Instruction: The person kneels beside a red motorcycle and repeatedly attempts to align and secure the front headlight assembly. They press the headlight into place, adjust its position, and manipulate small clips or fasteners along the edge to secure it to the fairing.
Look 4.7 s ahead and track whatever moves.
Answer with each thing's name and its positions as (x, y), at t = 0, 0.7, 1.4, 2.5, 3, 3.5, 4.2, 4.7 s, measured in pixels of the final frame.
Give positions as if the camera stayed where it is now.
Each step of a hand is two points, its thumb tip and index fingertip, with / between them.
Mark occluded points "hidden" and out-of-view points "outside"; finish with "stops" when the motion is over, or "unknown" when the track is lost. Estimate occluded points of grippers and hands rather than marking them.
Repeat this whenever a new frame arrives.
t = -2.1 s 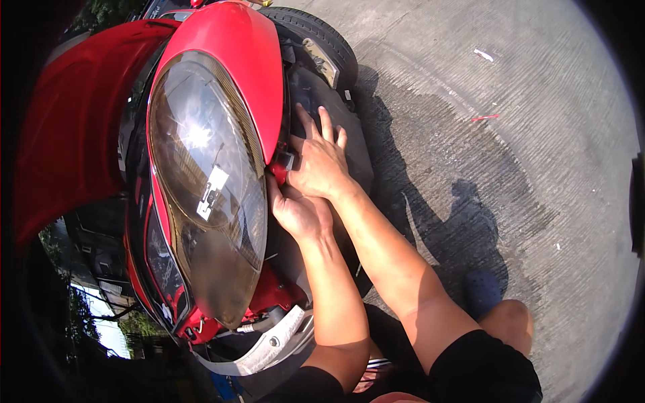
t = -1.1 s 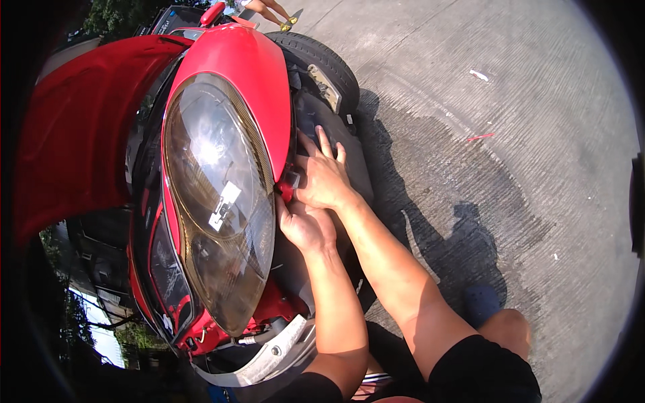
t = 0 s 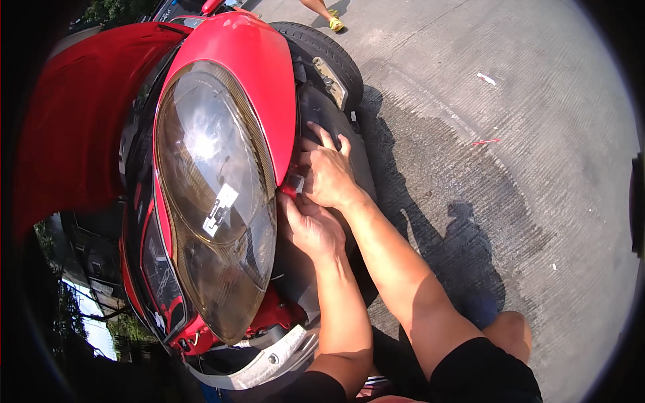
oval smoked headlight assembly: (217, 199) (217, 203) (215, 205) (235, 214) (243, 214) (235, 217) (220, 200) (214, 204)
left hand: (277, 196)/(278, 175) (278, 198)/(279, 175) (298, 218)/(298, 203) (261, 122)/(227, 85) (265, 131)/(248, 98) (265, 147)/(254, 108) (226, 106)/(239, 97) (225, 117)/(239, 108)
right hand: (289, 182)/(292, 168) (286, 186)/(290, 171) (295, 184)/(287, 158) (279, 199)/(282, 172) (278, 200)/(277, 167) (279, 197)/(272, 162) (272, 198)/(272, 162) (275, 202)/(270, 173)

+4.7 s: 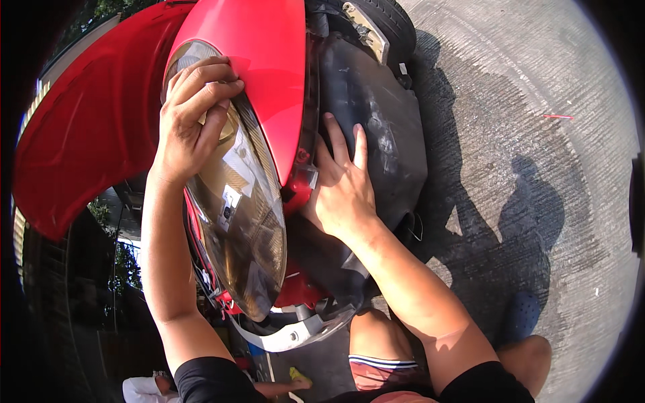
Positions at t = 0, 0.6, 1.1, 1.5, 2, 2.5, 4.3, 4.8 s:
oval smoked headlight assembly: (236, 186) (241, 189) (239, 191) (241, 193) (232, 179) (236, 187) (237, 173) (217, 172)
left hand: (222, 100)/(237, 87) (244, 107)/(249, 95) (256, 27)/(227, 1) (270, 13)/outside (208, 77)/(192, 61) (263, 111)/(212, 53) (245, 86)/(225, 58) (235, 81)/(223, 53)
right hand: (301, 182)/(294, 149) (308, 179)/(295, 146) (304, 178)/(295, 143) (300, 176)/(298, 143) (318, 164)/(304, 147) (331, 145)/(282, 140) (287, 171)/(322, 117) (267, 162)/(298, 117)

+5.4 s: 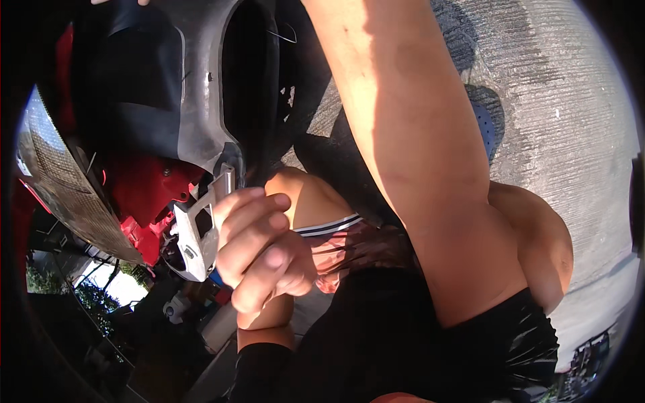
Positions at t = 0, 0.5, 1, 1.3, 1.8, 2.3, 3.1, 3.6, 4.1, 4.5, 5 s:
small metal bolt: hidden hidden (364, 128) (211, 24) (165, 34) hidden hidden hidden hidden hidden hidden
left hand: (274, 235)/(253, 211) (370, 187)/(363, 189) (360, 138)/(355, 128) (199, 50)/(176, 33) (152, 56)/(142, 46) (124, 165)/(115, 155) (229, 126)/(206, 112) (222, 140)/(210, 134) (202, 134)/(189, 130) (196, 135)/(176, 136) (203, 143)/(175, 146)
right hand: (84, 93)/(100, 44) outside outside/(309, 2) (232, 24)/(207, 20) (172, 37)/(158, 31) (100, 28)/(102, 26) (92, 35)/(88, 33) (99, 31)/(93, 31) unknown

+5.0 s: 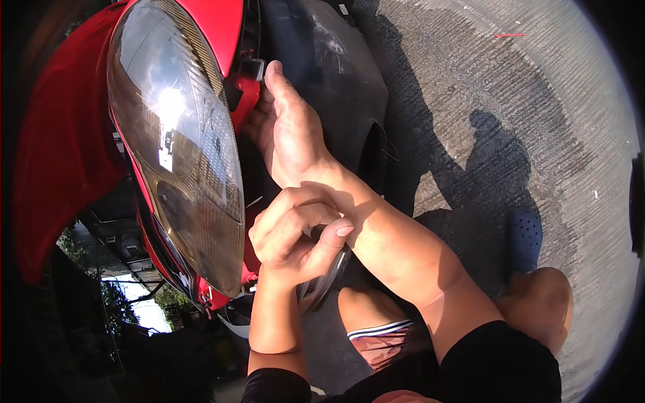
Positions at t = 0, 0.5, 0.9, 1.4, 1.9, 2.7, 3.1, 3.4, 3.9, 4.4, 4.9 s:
right hand: (275, 64)/(238, 75) (266, 58)/(232, 77) (266, 57)/(260, 118) (285, 51)/(263, 111) (279, 57)/(253, 107) (271, 62)/(269, 118) (267, 63)/(265, 123) (268, 68)/(249, 108) (276, 73)/(252, 92) (278, 79)/(252, 79) (280, 77)/(254, 75)

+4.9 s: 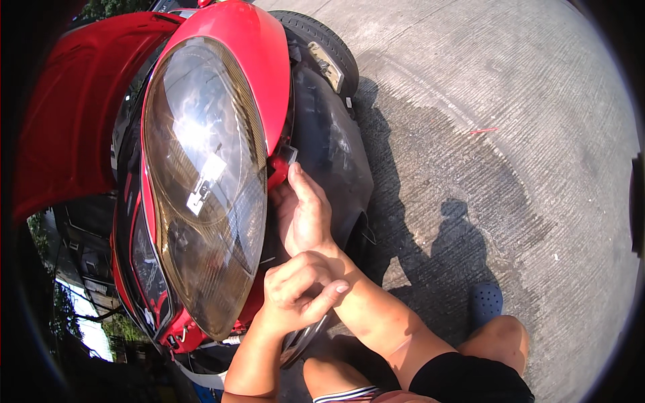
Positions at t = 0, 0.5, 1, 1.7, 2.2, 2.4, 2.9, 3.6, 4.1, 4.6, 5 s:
right hand: (300, 163)/(278, 154) (296, 164)/(274, 160) (302, 158)/(276, 165) (294, 165)/(272, 159) (296, 164)/(279, 149) (296, 163)/(278, 149) (295, 162)/(276, 156) (289, 160)/(272, 156) (286, 160)/(275, 173) (285, 161)/(270, 170) (287, 160)/(265, 160)

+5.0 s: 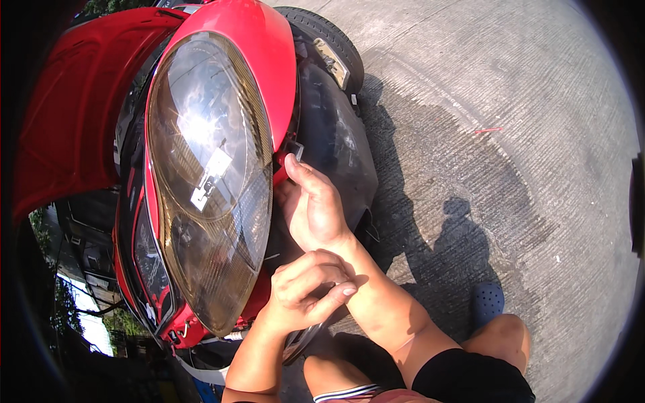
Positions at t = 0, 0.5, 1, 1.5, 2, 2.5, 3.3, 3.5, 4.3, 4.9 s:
left hand: (356, 281)/(345, 280) (354, 284)/(343, 280) (350, 284)/(338, 281) (348, 279)/(336, 279) (342, 277)/(327, 274) (350, 284)/(331, 277) (359, 285)/(348, 275) (353, 286)/(343, 275) (363, 292)/(350, 274) (360, 286)/(354, 275)
right hand: (294, 156)/(272, 155) (287, 158)/(271, 151) (284, 161)/(273, 155) (286, 164)/(275, 157) (290, 154)/(296, 144) (291, 164)/(283, 169) (288, 168)/(285, 147) (286, 161)/(331, 112) (293, 156)/(332, 97) (294, 165)/(313, 103)

